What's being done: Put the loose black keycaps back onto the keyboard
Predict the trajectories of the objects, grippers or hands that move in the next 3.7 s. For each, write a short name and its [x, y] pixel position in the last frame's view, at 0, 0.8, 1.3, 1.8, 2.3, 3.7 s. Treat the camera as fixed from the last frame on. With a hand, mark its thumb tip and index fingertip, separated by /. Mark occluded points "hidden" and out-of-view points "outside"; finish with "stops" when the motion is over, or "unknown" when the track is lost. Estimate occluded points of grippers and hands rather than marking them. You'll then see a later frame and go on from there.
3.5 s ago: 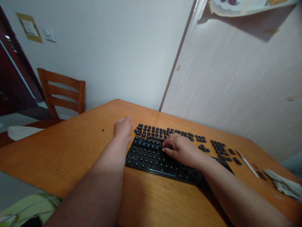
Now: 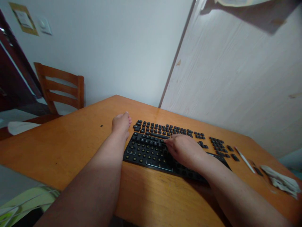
right hand: [168, 144]/[167, 148] [167, 148]/[160, 148] [169, 149]/[160, 149] [167, 148]/[160, 149] [167, 148]/[160, 149] [169, 126]/[167, 125]

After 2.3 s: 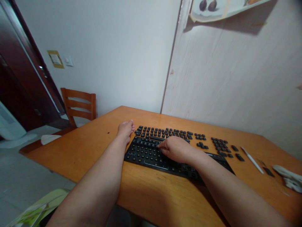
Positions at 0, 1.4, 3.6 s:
small black keycap: hidden [167, 129] [162, 146]
right hand: [164, 149]/[158, 151] [169, 130]/[168, 129] [164, 148]/[163, 148]

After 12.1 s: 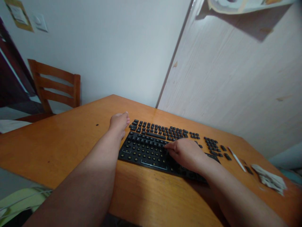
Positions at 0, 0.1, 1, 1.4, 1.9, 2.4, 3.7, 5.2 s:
left hand: [129, 114]/[127, 116] [129, 114]/[128, 117] [132, 110]/[131, 115] [147, 111]/[144, 115] [149, 98]/[148, 100] [132, 104]/[134, 107] [130, 105]/[130, 115] [131, 105]/[132, 115]
right hand: [171, 149]/[165, 151] [171, 150]/[165, 150] [186, 131]/[181, 129] [210, 139]/[203, 138] [217, 140]/[209, 140] [208, 140]/[202, 139] [172, 128]/[172, 127] [172, 126]/[172, 127]

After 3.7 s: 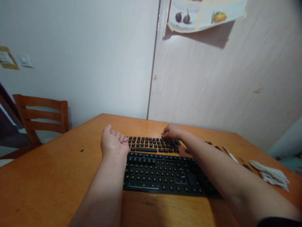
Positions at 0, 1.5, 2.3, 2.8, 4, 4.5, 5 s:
small black keycap: [162, 138] [162, 136] [160, 159] stops
right hand: [164, 138]/[164, 137] [163, 136]/[164, 137] [161, 163]/[160, 162] [160, 163]/[159, 162] [160, 162]/[165, 168] [160, 161]/[165, 167] [162, 160]/[168, 167]

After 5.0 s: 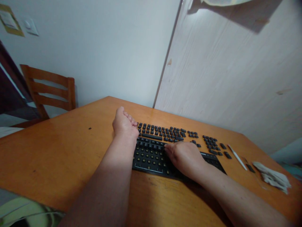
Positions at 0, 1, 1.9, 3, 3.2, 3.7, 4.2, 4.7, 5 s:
small black keycap: hidden hidden hidden [170, 128] [170, 128] [170, 130] [169, 148] stops
right hand: [168, 148]/[172, 155] [170, 153]/[166, 154] [181, 131]/[178, 131] [172, 129]/[171, 128] [172, 129]/[171, 128] [171, 132]/[170, 131] [172, 151]/[169, 150] [171, 151]/[172, 153] [170, 151]/[174, 156]

